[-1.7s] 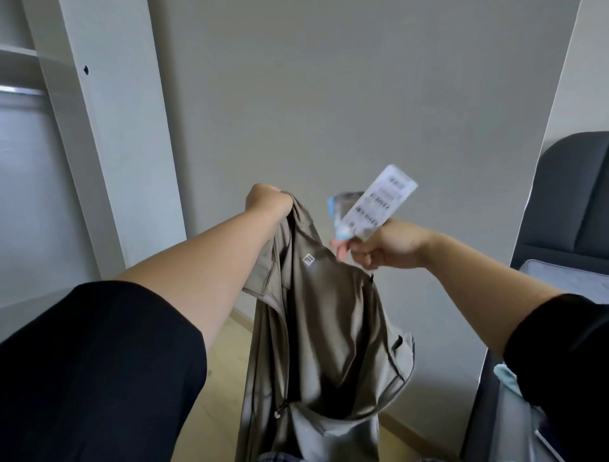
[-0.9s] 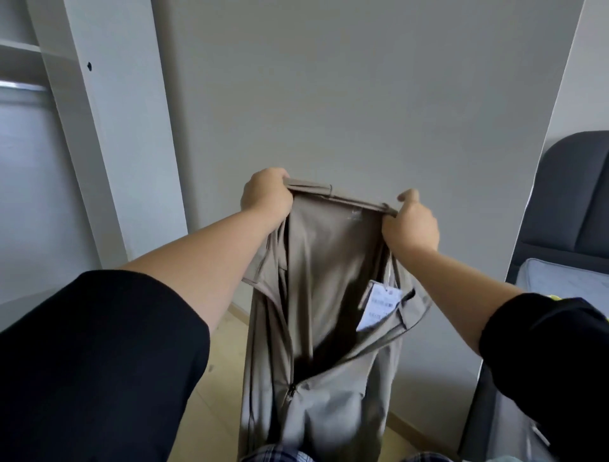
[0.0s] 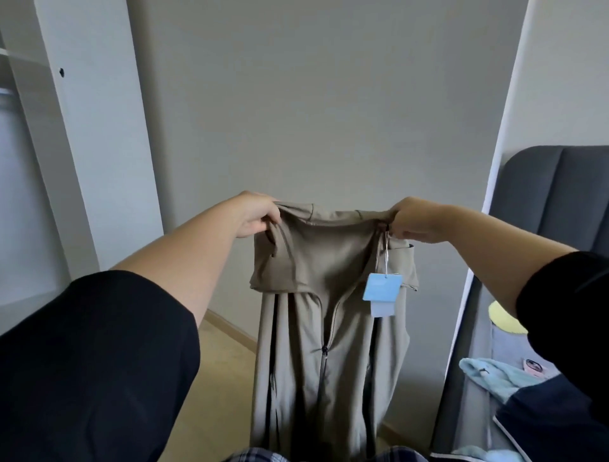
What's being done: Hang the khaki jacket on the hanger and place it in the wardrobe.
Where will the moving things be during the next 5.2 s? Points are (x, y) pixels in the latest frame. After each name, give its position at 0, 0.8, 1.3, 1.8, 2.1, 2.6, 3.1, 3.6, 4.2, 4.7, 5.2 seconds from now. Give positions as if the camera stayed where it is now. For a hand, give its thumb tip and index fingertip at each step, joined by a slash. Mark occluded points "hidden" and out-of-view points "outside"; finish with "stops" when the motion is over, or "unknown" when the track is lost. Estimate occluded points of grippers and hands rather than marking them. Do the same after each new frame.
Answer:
khaki jacket: (328, 343) (464, 243) outside outside outside outside outside outside outside outside outside
left hand: (273, 224)/(286, 212) (394, 0)/outside outside (573, 263)/(582, 269) (561, 307)/(550, 316) (547, 407)/(536, 374) (457, 442)/(454, 447) outside/(492, 460) outside outside outside
right hand: (398, 232)/(390, 233) outside unknown

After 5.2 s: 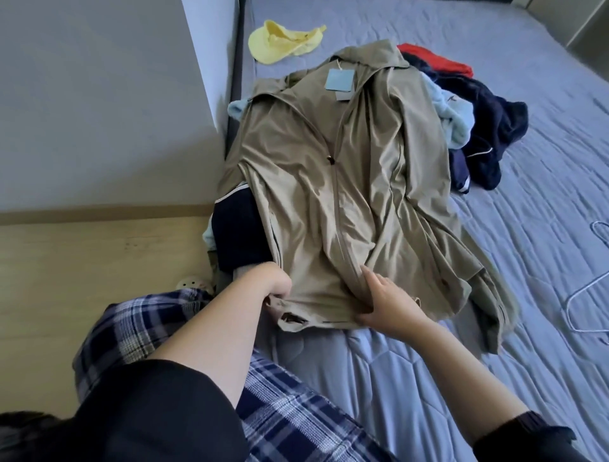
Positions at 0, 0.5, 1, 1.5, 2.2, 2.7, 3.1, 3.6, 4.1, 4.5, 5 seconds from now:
khaki jacket: (338, 195) (341, 197) (343, 208) (341, 210) (338, 205) (346, 206) (347, 207) (351, 205) (347, 204) (345, 205) (349, 194)
left hand: (279, 295)/(278, 296) (343, 327)/(339, 277) (323, 318)/(319, 324) (337, 286)/(336, 267) (364, 291)/(367, 260) (398, 295)/(396, 268) (421, 315)/(421, 285) (373, 235)/(373, 211) (357, 205)/(362, 179) (364, 208)/(368, 185) (299, 182)/(306, 180)
right hand: (354, 315)/(359, 264) (415, 313)/(405, 275) (457, 314)/(449, 308) (415, 319)/(392, 290) (581, 242)/outside (478, 252)/(475, 262) (492, 295)/(489, 304) (441, 201)/(436, 200) (444, 145)/(437, 152) (463, 181)/(460, 178) (366, 185)/(357, 178)

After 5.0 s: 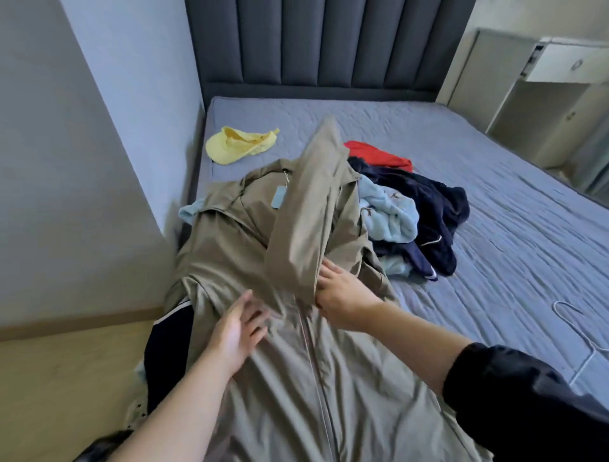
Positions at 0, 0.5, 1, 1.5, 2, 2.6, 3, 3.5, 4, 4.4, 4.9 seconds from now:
khaki jacket: (300, 310) (296, 321) (291, 323) (289, 324) (287, 330) (286, 332) (278, 333) (279, 331) (286, 330) stops
left hand: (247, 297)/(257, 291) (241, 333)/(245, 310) (274, 368)/(276, 364) (276, 356)/(284, 364) (288, 367)/(285, 380) (261, 403)/(279, 386) (238, 388)/(265, 342) (287, 380)/(293, 392) (231, 377)/(242, 378) (281, 386)/(285, 391) (269, 410)/(283, 417)
right hand: (317, 299)/(308, 291) (343, 335)/(335, 324) (327, 340)/(318, 342) (374, 394)/(366, 398) (346, 368)/(338, 374) (364, 354)/(334, 354) (329, 382)/(333, 385) (351, 345)/(328, 359) (288, 429)/(292, 441) (317, 347)/(307, 345) (337, 345)/(325, 337)

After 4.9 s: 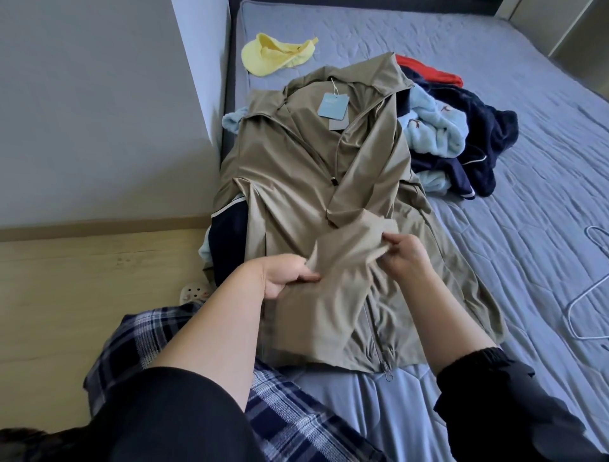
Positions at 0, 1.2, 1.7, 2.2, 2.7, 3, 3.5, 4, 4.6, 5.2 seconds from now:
khaki jacket: (338, 219) (350, 216) (344, 218) (340, 218) (336, 214) (336, 214) (334, 202) (341, 200) (343, 197) (334, 197)
left hand: (322, 278)/(334, 284) (339, 225)/(342, 223) (330, 254)/(327, 260) (236, 204)/(241, 192) (225, 202)/(231, 202) (208, 188)/(221, 186) (249, 175)/(253, 170) (338, 194)/(322, 201) (326, 207)/(320, 212) (326, 201)/(308, 198)
right hand: (380, 239)/(370, 230) (439, 155)/(459, 148) (384, 171)/(394, 139) (286, 204)/(296, 185) (285, 210)/(295, 190) (285, 212)/(295, 191) (315, 195)/(308, 180) (337, 175)/(334, 176) (335, 122)/(335, 123) (320, 145)/(331, 153)

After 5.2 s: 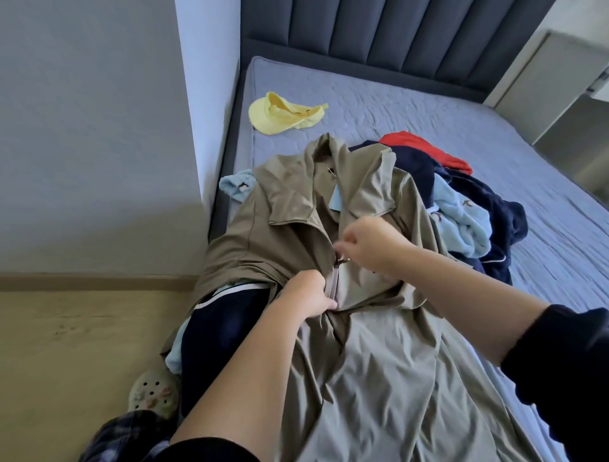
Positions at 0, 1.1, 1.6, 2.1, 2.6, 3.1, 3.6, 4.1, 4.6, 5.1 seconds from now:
khaki jacket: (352, 310) (347, 332) (355, 344) (359, 344) (345, 341) (345, 341) (345, 341) (335, 307) (336, 309) (343, 345)
white wire hanger: outside outside outside outside (512, 427) (491, 317) (375, 226) (355, 253) (356, 251) (369, 257)
left hand: (335, 300)/(316, 297) (435, 410)/(430, 367) outside/(445, 426) (415, 444)/(427, 413) (384, 417)/(391, 387) (405, 414)/(395, 408) (340, 327)/(353, 320) (278, 245)/(287, 224) (271, 228)/(275, 228) (217, 241)/(219, 257)
right hand: (338, 240)/(350, 251) (475, 424)/(484, 402) outside (533, 435)/(523, 428) (442, 374)/(434, 381) (472, 323)/(463, 313) (405, 224)/(386, 229) (386, 260)/(380, 265) (386, 262)/(379, 264) (425, 247)/(410, 244)

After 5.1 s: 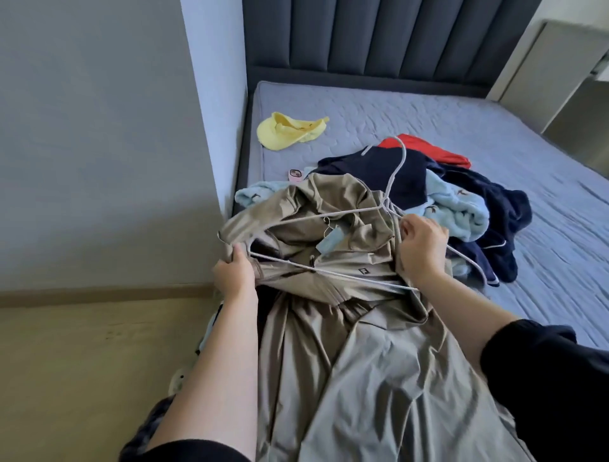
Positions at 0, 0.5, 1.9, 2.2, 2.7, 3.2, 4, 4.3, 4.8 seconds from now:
khaki jacket: (347, 324) (340, 341) (331, 351) (350, 341) (353, 340) (349, 340) (359, 358) (342, 355) (188, 219)
white wire hanger: (366, 248) (339, 251) (283, 260) (291, 266) (287, 270) (288, 274) (303, 282) (275, 264) outside
left hand: (236, 242)/(238, 256) (331, 267)/(324, 294) (232, 264)/(238, 264) (240, 274)/(249, 272) (248, 270)/(257, 259) (253, 274)/(265, 269) (282, 288)/(294, 290) (239, 265)/(253, 267) outside
right hand: (416, 234)/(402, 232) (356, 229)/(347, 234) (367, 266)/(371, 259) (396, 222)/(396, 233) (411, 203)/(408, 199) (403, 194)/(397, 190) (348, 194)/(333, 191) (290, 210)/(287, 213) outside

